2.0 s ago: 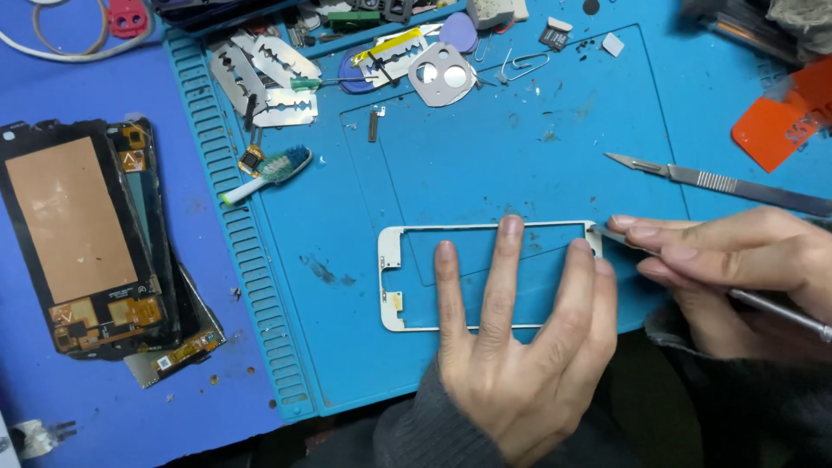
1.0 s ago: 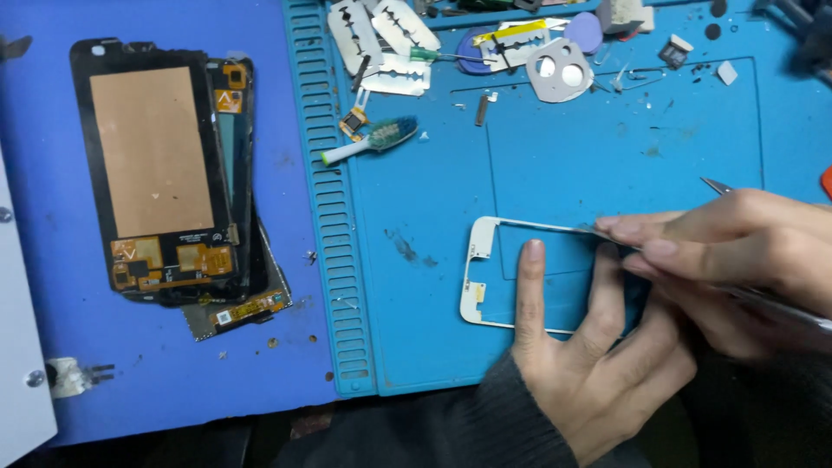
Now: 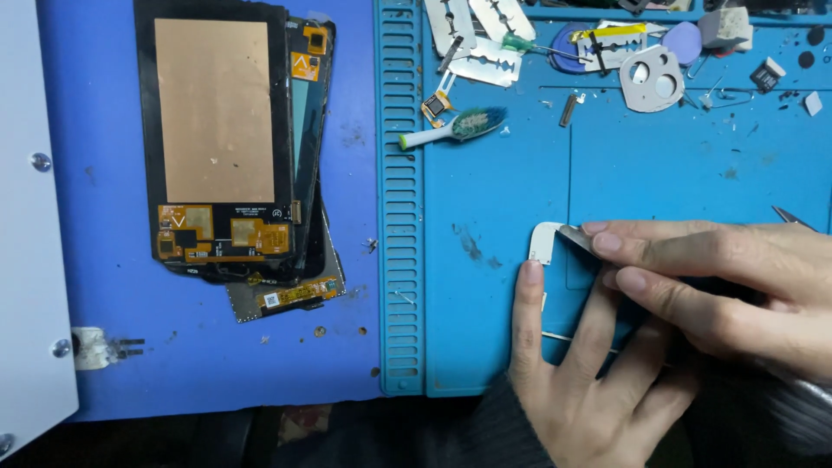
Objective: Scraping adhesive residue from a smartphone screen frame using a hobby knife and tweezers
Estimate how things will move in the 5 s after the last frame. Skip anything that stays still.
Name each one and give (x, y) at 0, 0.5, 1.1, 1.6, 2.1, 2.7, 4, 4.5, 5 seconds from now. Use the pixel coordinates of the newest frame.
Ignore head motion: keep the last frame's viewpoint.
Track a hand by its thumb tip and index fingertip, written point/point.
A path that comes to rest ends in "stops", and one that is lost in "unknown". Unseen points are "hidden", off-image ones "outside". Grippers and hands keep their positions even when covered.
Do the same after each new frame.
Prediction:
white phone screen frame: (633, 298) (628, 301) (626, 304) (623, 304) (615, 306) (598, 307) (713, 311) (803, 328) (815, 324)
round-handled hobby knife with flat blade: (695, 308) (693, 328) (684, 342) (689, 320) (688, 233) (600, 225) outside outside outside
left hand: (713, 352)/(707, 323) (572, 316)/(567, 336) (600, 346)/(528, 221) (586, 346)/(523, 236) (585, 351)/(523, 249) (575, 351)/(523, 251) (633, 333)/(620, 346) (691, 321)/(671, 344) (747, 360)/(692, 281)
right hand: (645, 300)/(606, 267) (646, 313)/(591, 258) (629, 312)/(585, 267) (663, 312)/(593, 259) (613, 249)/(601, 198) (561, 217)/(568, 196) (794, 223)/(812, 214) unknown

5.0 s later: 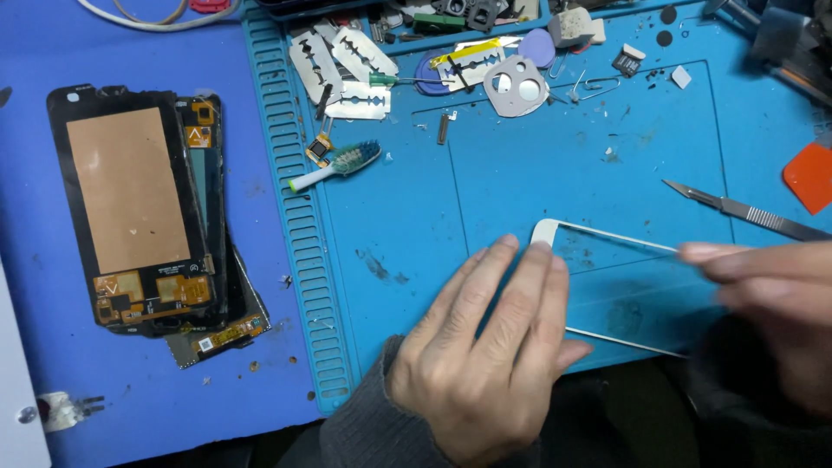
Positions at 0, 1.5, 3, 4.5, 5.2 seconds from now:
white phone screen frame: (645, 296) (594, 283) (598, 284) (610, 286) (609, 287)
round-handled hobby knife with flat blade: (793, 279) (661, 329) (669, 335) (661, 342) (661, 337)
left hand: (582, 339)/(563, 272) (547, 342)/(540, 255) (549, 341)/(542, 263) (563, 344)/(544, 267) (561, 349)/(544, 268)
right hand: (709, 313)/(661, 264) (636, 344)/(583, 277) (627, 324)/(575, 263) (623, 333)/(570, 261) (635, 335)/(576, 275)

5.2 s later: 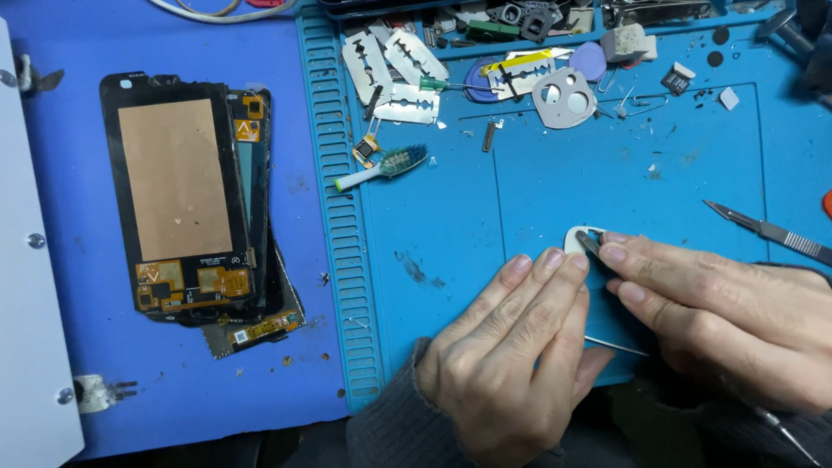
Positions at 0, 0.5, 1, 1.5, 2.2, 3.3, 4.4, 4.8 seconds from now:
white phone screen frame: (663, 304) (661, 304) (654, 304) (652, 299) (656, 312) (659, 309) (671, 302) (701, 313)
round-handled hobby knife with flat blade: (705, 358) (701, 364) (696, 361) (685, 362) (695, 374) (698, 368) outside (831, 177)
left hand: (615, 365)/(588, 279) (611, 365)/(586, 276) (608, 363)/(587, 280) (603, 353)/(582, 278) (613, 374)/(583, 279) (618, 371)/(579, 268) (638, 330)/(602, 270) (654, 349)/(619, 278)
right hand: (674, 354)/(616, 288) (662, 364)/(617, 293) (668, 359)/(618, 286) (647, 350)/(605, 286) (653, 347)/(609, 294) (659, 354)/(611, 291) (824, 226)/(798, 212) outside

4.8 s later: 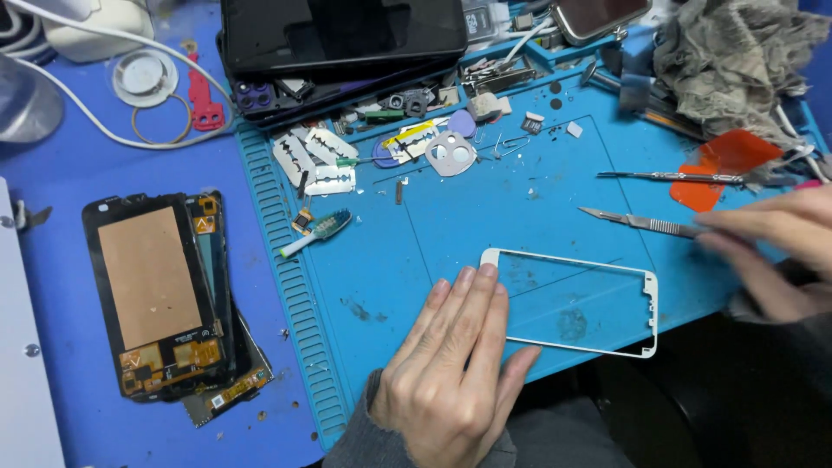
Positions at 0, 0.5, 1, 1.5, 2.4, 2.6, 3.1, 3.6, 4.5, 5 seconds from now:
white phone screen frame: (567, 303) (564, 307) (554, 300) (559, 313) (537, 302) (512, 292) (501, 296) (501, 294) (499, 296) (507, 300)
flat-handled pointed scalpel: (670, 227) (698, 228) (624, 281) (662, 268) (596, 316) (565, 302) (550, 320) (543, 313) (550, 316) (541, 318)
left hand: (543, 340)/(504, 288) (542, 338)/(504, 284) (543, 335)/(495, 271) (526, 319)/(515, 284) (518, 345)/(483, 274) (490, 338)/(467, 270) (446, 305)/(465, 276) (455, 305)/(469, 280) (469, 326)/(468, 288) (459, 303)/(468, 293)
right hand: (712, 227)/(704, 205) (680, 243)/(687, 249) (677, 311)/(665, 260) (701, 264)/(686, 269) (576, 311)/(543, 269) (584, 321)/(531, 277) (579, 335)/(512, 296) (570, 334)/(505, 284) (579, 340)/(517, 300) (565, 338)/(510, 301)

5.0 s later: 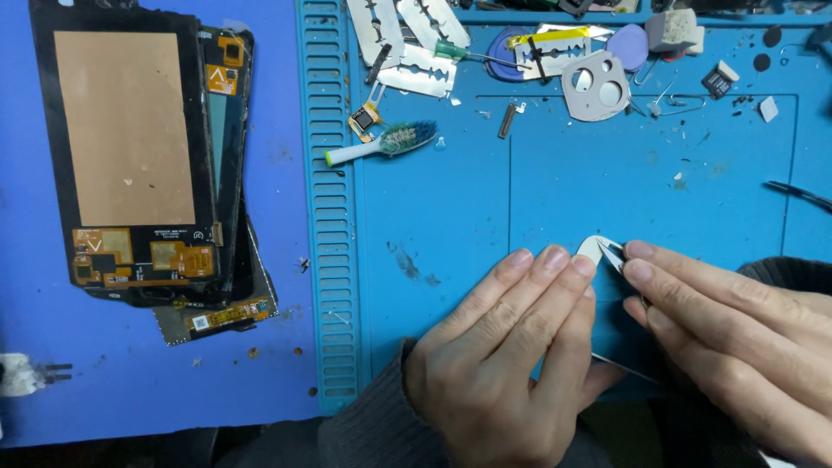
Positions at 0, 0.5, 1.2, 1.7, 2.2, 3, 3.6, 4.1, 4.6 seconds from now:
left hand: (594, 305)/(594, 288) (589, 294)/(591, 292) (621, 372)/(590, 287) (604, 334)/(588, 279) (605, 336)/(587, 284) (577, 305)/(589, 280) (580, 293)/(584, 270) (590, 318)/(596, 283) (629, 367)/(598, 287)
right hand: (685, 374)/(630, 308) (682, 374)/(637, 313) (685, 381)/(628, 304) (676, 374)/(632, 308) (686, 373)/(632, 303) (667, 365)/(623, 300) (676, 375)/(624, 304) (669, 373)/(630, 303) (679, 378)/(635, 312)

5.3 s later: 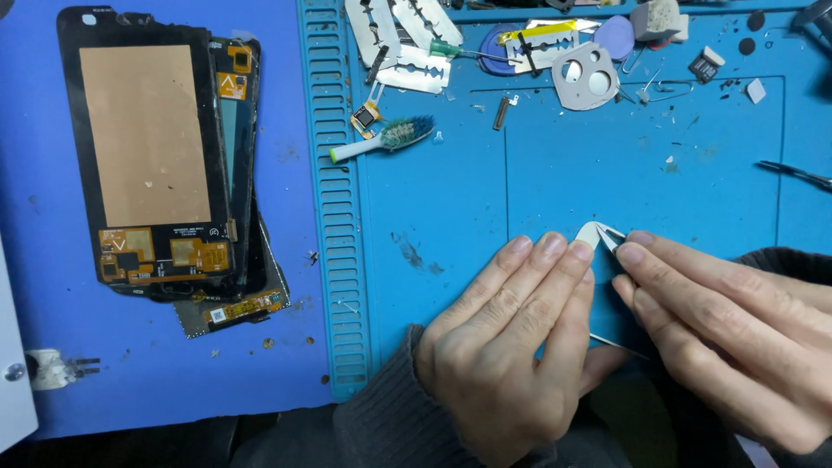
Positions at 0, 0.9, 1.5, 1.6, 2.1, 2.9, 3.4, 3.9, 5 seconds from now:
white phone screen frame: (663, 309) (677, 319) (670, 316) (670, 315) (671, 313) (669, 310) (674, 312) (684, 322) (671, 310)
flat-handled pointed scalpel: (692, 342) (709, 354) (701, 352) (700, 351) (701, 351) (699, 346) (703, 345) (710, 354) (698, 345)
left hand: (630, 363)/(595, 270) (651, 372)/(599, 273) (644, 375)/(601, 272) (644, 374)/(601, 272) (642, 362)/(599, 269) (644, 365)/(603, 272) (648, 364)/(605, 272) (659, 378)/(611, 277) (644, 360)/(602, 273)
right hand: (671, 356)/(628, 291) (683, 365)/(645, 294) (685, 373)/(636, 297) (682, 372)/(633, 295) (680, 368)/(637, 293) (678, 366)/(635, 290) (686, 361)/(640, 289) (691, 357)/(642, 287) (680, 364)/(642, 288)

